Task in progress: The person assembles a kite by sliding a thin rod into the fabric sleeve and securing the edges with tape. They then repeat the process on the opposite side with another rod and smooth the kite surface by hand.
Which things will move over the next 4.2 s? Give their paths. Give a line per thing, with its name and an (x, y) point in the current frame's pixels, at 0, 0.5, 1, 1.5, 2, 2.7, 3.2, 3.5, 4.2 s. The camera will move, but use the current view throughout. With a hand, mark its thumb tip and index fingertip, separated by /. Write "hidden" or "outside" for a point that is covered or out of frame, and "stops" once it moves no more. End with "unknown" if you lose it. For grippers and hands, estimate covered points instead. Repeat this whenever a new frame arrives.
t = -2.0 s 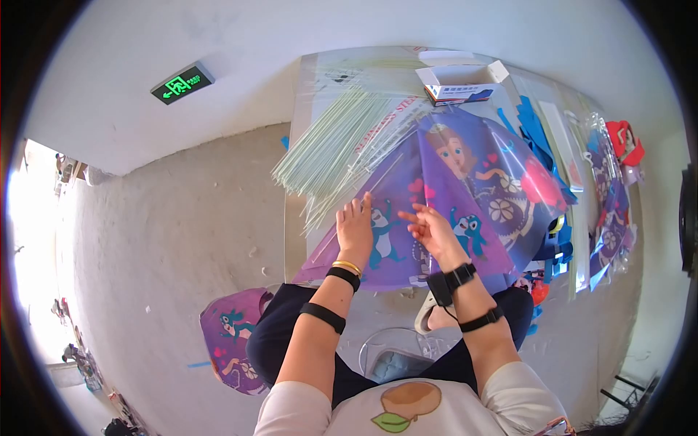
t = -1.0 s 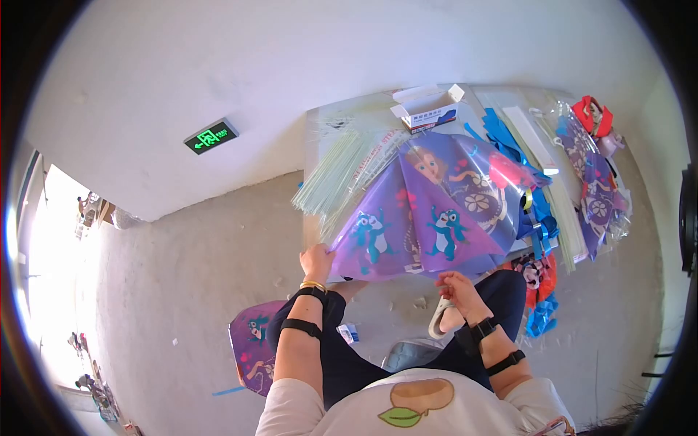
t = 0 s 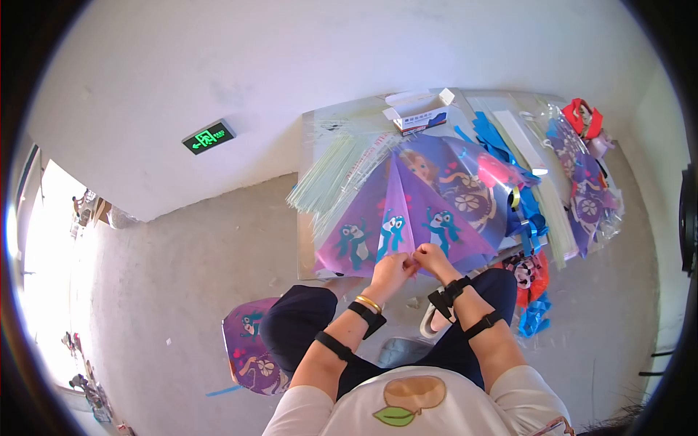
thin pale rod: hidden hidden hidden (344, 185) (336, 176) (344, 222) (344, 226) (342, 227) (339, 229)
left hand: (416, 266)/(407, 267) (378, 260)/(374, 251) (364, 274)/(351, 251) (359, 259)/(352, 243) (360, 260)/(354, 243) (364, 271)/(353, 248) (354, 272)/(346, 255) (352, 271)/(335, 249) (340, 267)/(332, 249)
right hand: (411, 252)/(415, 257) (431, 244)/(433, 250) (421, 218)/(422, 212) (346, 188)/(343, 188) (339, 179)/(338, 177) (353, 220)/(355, 216) (351, 217)/(355, 217) (348, 218)/(352, 217) (345, 221)/(349, 220)

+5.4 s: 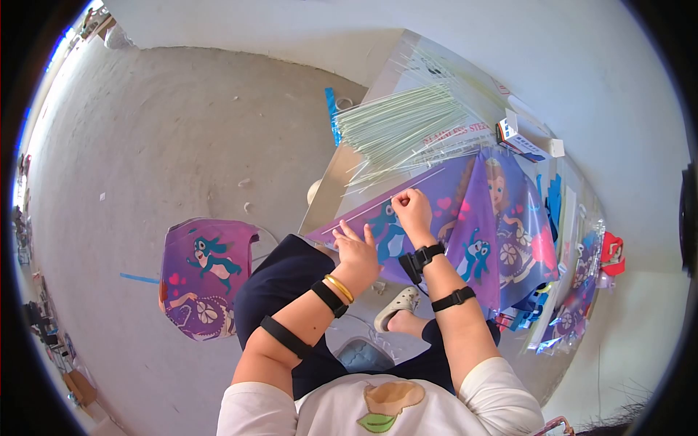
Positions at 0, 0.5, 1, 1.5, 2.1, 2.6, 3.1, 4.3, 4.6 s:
thin pale rod: (385, 199) (385, 201) (385, 201) (385, 200) (385, 199) (385, 199) (385, 199) (401, 184) (401, 184)
right hand: (393, 200)/(398, 202) (408, 208)/(404, 193) (409, 207)/(404, 192) (412, 207)/(405, 192) (411, 205)/(404, 192) (411, 205)/(404, 191) (410, 206)/(404, 192) (521, 293)/(525, 291) (539, 316)/(543, 315)

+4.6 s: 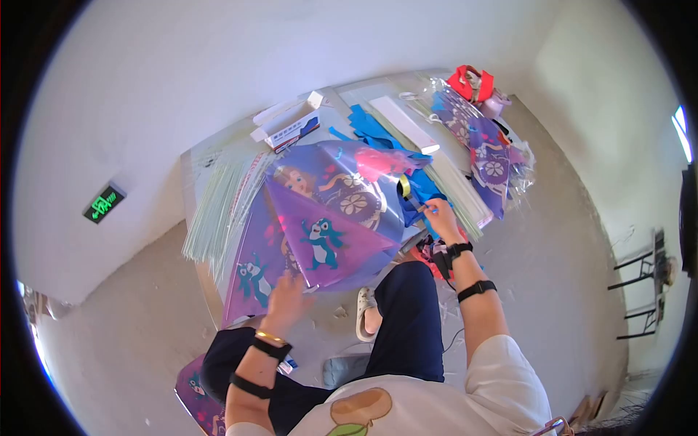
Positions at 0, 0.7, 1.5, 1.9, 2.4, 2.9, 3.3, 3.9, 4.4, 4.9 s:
long clear tape strip: hidden (432, 218) (461, 260) (458, 267) (443, 266) (287, 276) (229, 266) (229, 260) stops
left hand: (312, 300)/(299, 274) (411, 239)/(418, 216) (427, 235)/(430, 223) (423, 212)/(421, 216) (404, 219)/(401, 219) (233, 318)/(234, 319) (212, 320)/(215, 322) (216, 307)/(217, 310) (219, 306)/(220, 310) (221, 306)/(223, 309)
right hand: (426, 207)/(430, 202) (438, 223)/(438, 224) (497, 302)/(496, 302) (489, 306)/(488, 307) (483, 306)/(483, 305) (350, 234)/(347, 231) (255, 212)/(255, 211) (249, 208)/(251, 207) stops

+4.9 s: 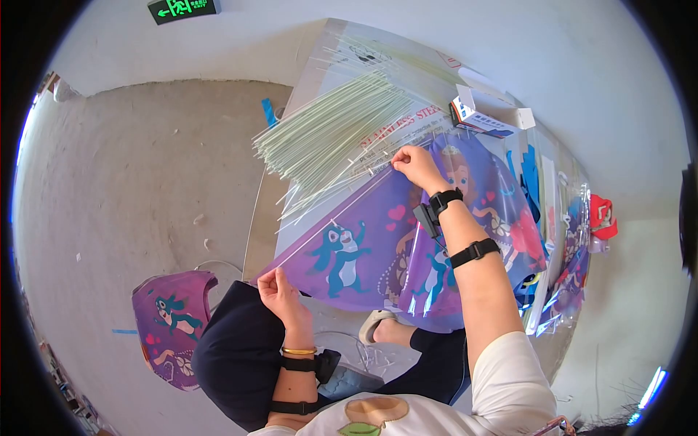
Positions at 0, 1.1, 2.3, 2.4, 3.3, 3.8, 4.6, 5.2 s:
left hand: (277, 268)/(278, 273) (277, 264)/(277, 269) (277, 259)/(275, 265) (276, 259)/(274, 265) (278, 262)/(276, 268) (273, 265)/(273, 269) (313, 296)/(288, 268) (311, 304)/(283, 275)
right hand: (394, 164)/(395, 162) (393, 165)/(398, 161) (382, 216)/(361, 202) (397, 202)/(378, 186) (324, 263)/(307, 253) unknown

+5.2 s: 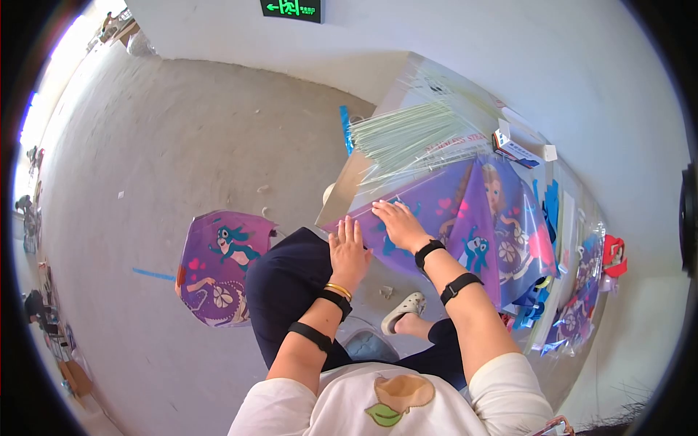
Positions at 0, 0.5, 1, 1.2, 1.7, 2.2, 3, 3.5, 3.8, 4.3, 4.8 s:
left hand: (369, 251)/(355, 221) (387, 272)/(381, 255) (398, 314)/(399, 298) (395, 319)/(396, 303) (400, 323)/(401, 308) (400, 326)/(401, 312) (397, 328)/(396, 314) (395, 326)/(395, 313) (395, 327)/(395, 313) (392, 328)/(391, 314) (384, 318)/(383, 304)
right hand: (387, 221)/(375, 211) (497, 279)/(497, 274) (536, 313)/(543, 308) (540, 305)/(542, 302) (539, 310)/(535, 311) (533, 318)/(525, 316) (533, 324)/(533, 320) (530, 326)/(530, 321) (528, 328)/(525, 327) (521, 317)/(517, 317) (512, 315)/(511, 317)

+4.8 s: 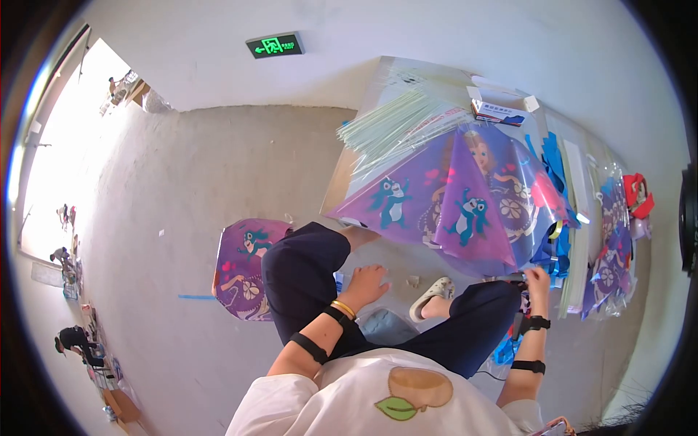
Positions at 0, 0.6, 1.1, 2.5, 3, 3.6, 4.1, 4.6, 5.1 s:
short clear tape piece: hidden (370, 223) (375, 228) (431, 264) (474, 280) (477, 293) (478, 296) (554, 270) hidden
short clear tape piece: hidden hidden hidden hidden hidden (556, 249) (555, 255) (543, 276) (553, 280)
left hand: (387, 285)/(385, 272) (364, 236)/(369, 231) (361, 226)/(378, 230) (422, 249)/(420, 254) (478, 280)/(472, 280) (480, 285)/(474, 283) (481, 285)/(476, 286) (559, 256)/(552, 264) (559, 265)/(552, 259)
right hand: (527, 270)/(528, 273) (384, 220)/(385, 221) (380, 225)/(380, 227) (442, 264)/(439, 258) (558, 258)/(560, 257) (559, 252)/(559, 259) (558, 256)/(557, 255) (549, 282)/(540, 279) (555, 283)/(550, 283)

